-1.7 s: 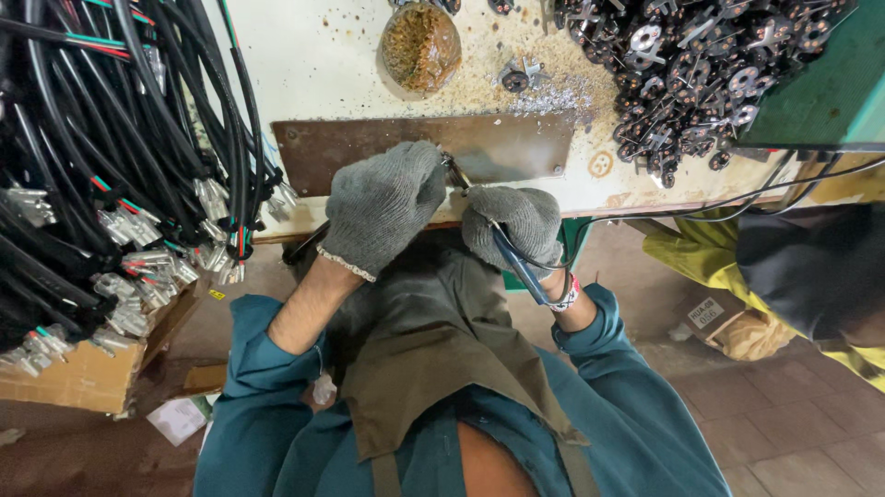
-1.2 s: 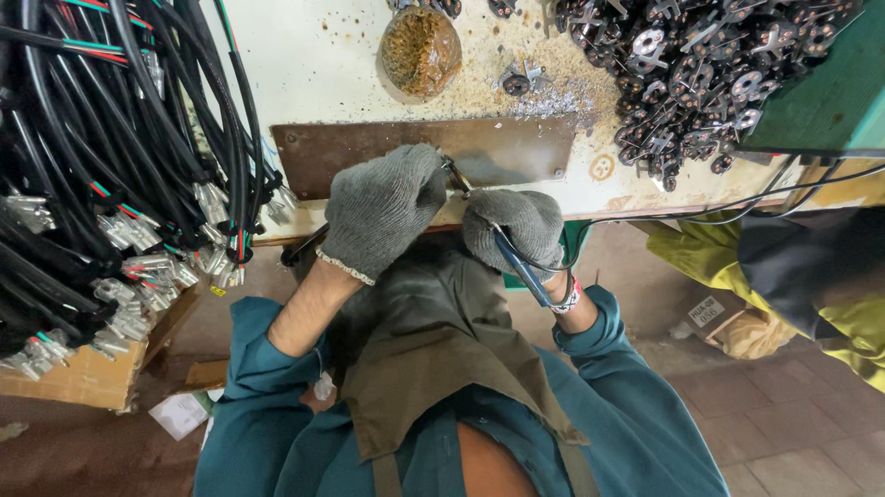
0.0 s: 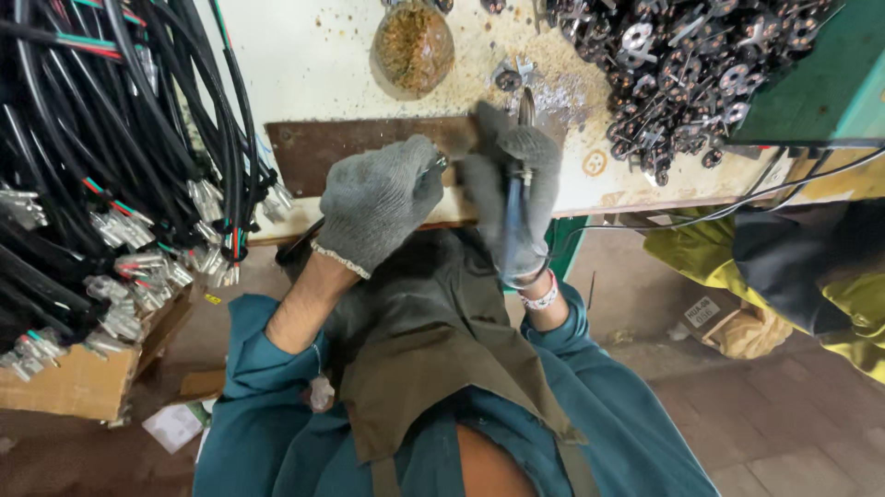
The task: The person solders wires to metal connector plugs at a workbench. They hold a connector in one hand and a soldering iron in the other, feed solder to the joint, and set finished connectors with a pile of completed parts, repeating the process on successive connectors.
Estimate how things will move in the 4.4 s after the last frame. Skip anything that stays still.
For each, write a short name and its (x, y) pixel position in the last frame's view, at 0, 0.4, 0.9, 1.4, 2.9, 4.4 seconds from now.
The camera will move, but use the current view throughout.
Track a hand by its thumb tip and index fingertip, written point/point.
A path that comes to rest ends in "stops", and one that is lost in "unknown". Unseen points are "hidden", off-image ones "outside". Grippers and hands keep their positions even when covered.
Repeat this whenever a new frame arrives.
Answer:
blue-handled soldering iron: (517, 186) (497, 238) (505, 232) (494, 245) (531, 218) (477, 223)
black cable with colored leads: (299, 244) (423, 173) (416, 189) (401, 206) (382, 164) (423, 194)
round metal connector plug: (442, 162) (442, 159) (439, 157) (428, 167) hidden (453, 194)
left hand: (434, 173)/(425, 166) (436, 163)/(424, 164) (438, 182)/(420, 177) (423, 213)/(421, 202) (396, 157)/(395, 152) (425, 196)/(420, 184)
right hand: (475, 167)/(495, 130) (458, 197)/(472, 193) (454, 211)/(466, 204) (447, 210)/(465, 217) (481, 189)/(492, 181) (438, 201)/(467, 183)

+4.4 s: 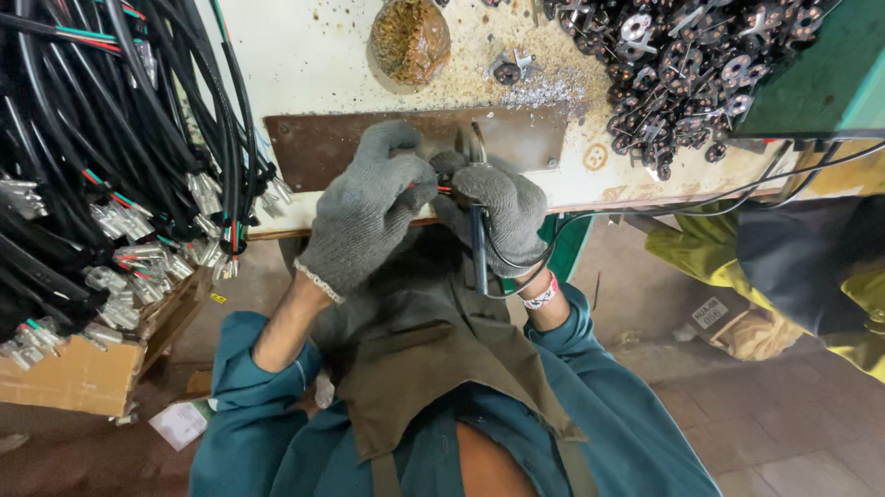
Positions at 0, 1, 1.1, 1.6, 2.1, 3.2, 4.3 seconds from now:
blue-handled soldering iron: (477, 218) (488, 207) (488, 207) (501, 239) (490, 249) (499, 242) (559, 216)
round metal connector plug: (452, 189) (442, 169) stops
left hand: (424, 191)/(418, 178) (430, 178)/(424, 167) (431, 178)/(425, 167) (429, 174)/(421, 173) (433, 183)/(423, 185) stops
right hand: (438, 197)/(466, 178) (437, 192)/(469, 167) (437, 191)/(470, 166) (476, 221)/(482, 207) (466, 234)/(468, 219) (469, 219)/(474, 210) (499, 186)/(507, 179)

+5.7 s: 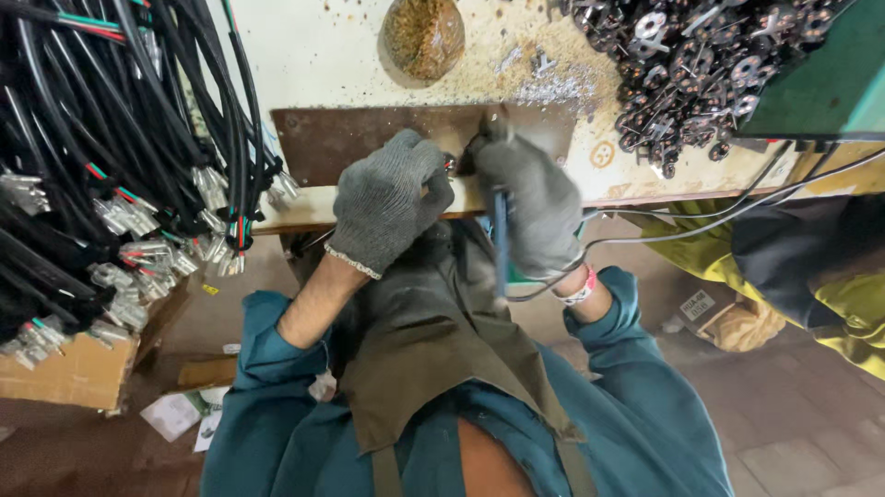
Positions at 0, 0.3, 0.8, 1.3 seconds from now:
blue-handled soldering iron: (499, 210) (487, 220) (478, 195) (532, 196)
left hand: (438, 172)/(434, 172) (438, 170)/(434, 169) (439, 189)/(434, 167) (412, 193)/(405, 163)
right hand: (485, 177)/(489, 154) (476, 198)/(483, 174) (453, 171)/(479, 150) (501, 163)/(522, 148)

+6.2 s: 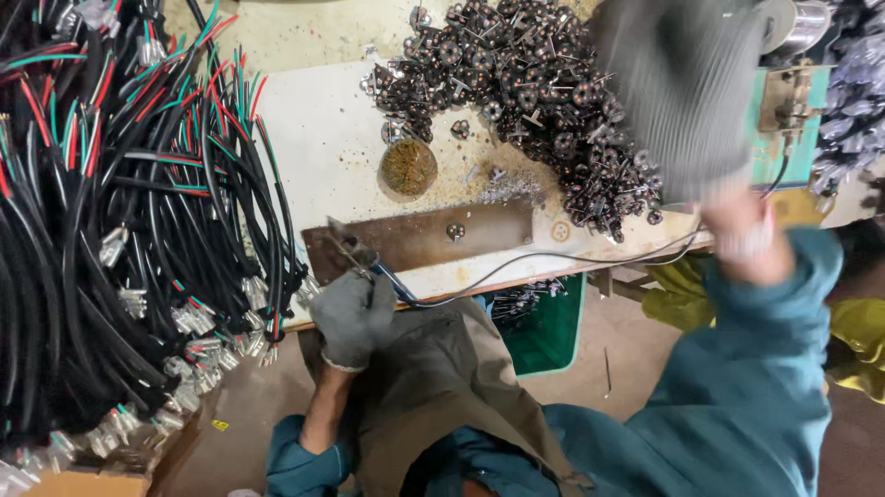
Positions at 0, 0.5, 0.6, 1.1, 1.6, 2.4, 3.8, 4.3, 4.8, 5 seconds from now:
blue-handled soldering iron: (373, 265) (497, 315) (508, 278) (514, 258) (526, 280) (506, 287) (514, 285) (485, 293) (502, 290) (502, 300)
black cable with colored leads: hidden hidden hidden hidden (293, 220) (282, 297) (455, 279) (434, 289) (444, 284) (433, 290)
left hand: (385, 274)/(373, 297) (494, 338)/(488, 324) (509, 329)/(492, 324) (303, 239)/(285, 212) (308, 243)/(284, 216) (230, 290)/(271, 254) (478, 172)/(471, 140) unknown

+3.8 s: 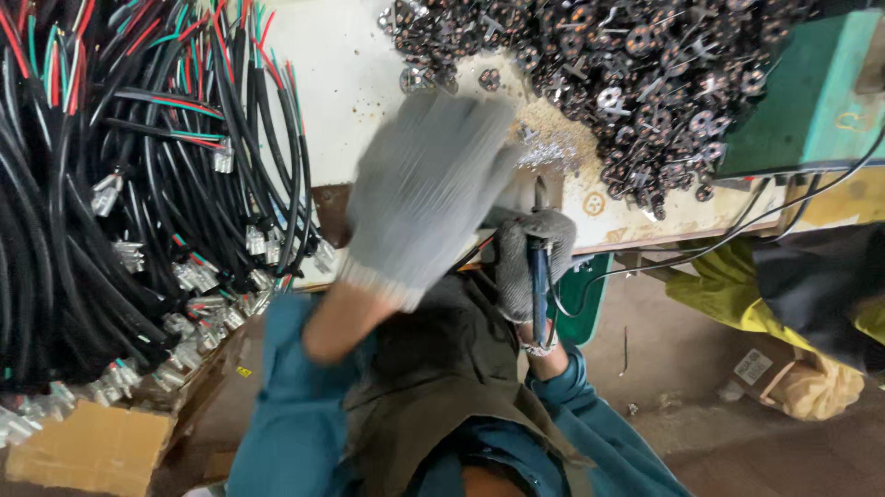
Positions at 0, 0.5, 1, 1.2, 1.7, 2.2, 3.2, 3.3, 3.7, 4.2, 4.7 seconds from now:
blue-handled soldering iron: (538, 262) (505, 268) (524, 267) (524, 277) (512, 273) (507, 280) (521, 276) (530, 269) (513, 243) (494, 246) (519, 281)
round metal connector plug: (477, 198) (477, 198) (477, 198) (477, 198) (477, 198) (477, 198) (477, 198) (477, 198) (474, 196) (455, 215) (450, 210)
black cable with colored leads: (474, 251) (451, 260) (462, 256) (449, 263) (408, 266) (402, 269) (432, 268) (435, 262) (390, 168) (407, 233) (437, 219)
right hand: (503, 222)/(507, 231) (472, 237)/(477, 240) (491, 225)/(504, 222) (465, 246)/(458, 242) (470, 258)/(486, 239) (448, 267)/(488, 243) (465, 265)/(510, 239) (471, 260)/(517, 234) (471, 221)/(504, 212) (456, 230)/(482, 216) (493, 265)/(494, 252)

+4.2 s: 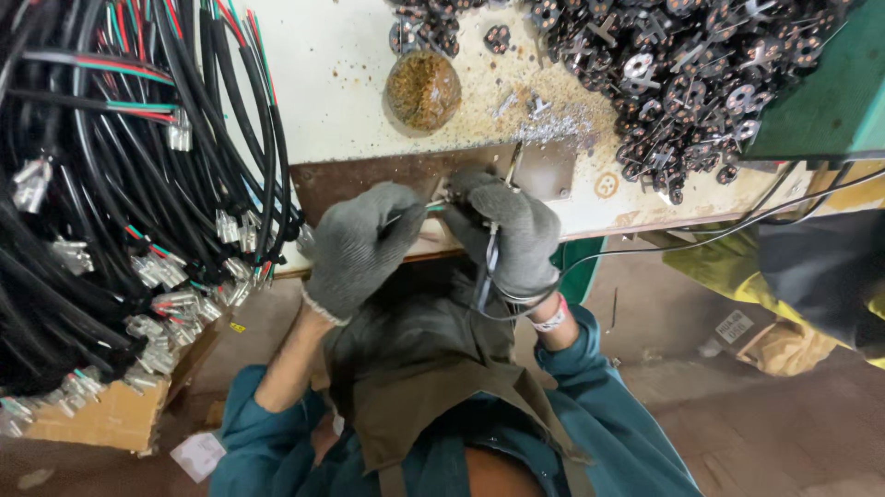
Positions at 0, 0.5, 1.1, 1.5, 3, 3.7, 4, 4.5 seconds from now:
blue-handled soldering iron: (495, 232) (520, 266) (511, 264) (512, 257) (515, 261) (540, 263) (521, 239) (472, 271)
round metal connector plug: (454, 197) (448, 192) (447, 190) (448, 189) (449, 191) (432, 198) stops
black cable with colored leads: (401, 217) (434, 201) hidden hidden hidden (415, 220) stops
left hand: (421, 211)/(415, 204) (437, 213)/(432, 196) (449, 217)/(436, 206) (446, 203)/(435, 199) (444, 211)/(439, 191) (424, 202)/(416, 213) stops
right hand: (455, 212)/(484, 200) (493, 247)/(494, 234) (484, 236)/(482, 227) (479, 246)/(484, 226) (502, 224)/(503, 214) (501, 233)/(502, 220) (483, 217)/(488, 201) (462, 242)/(454, 241)

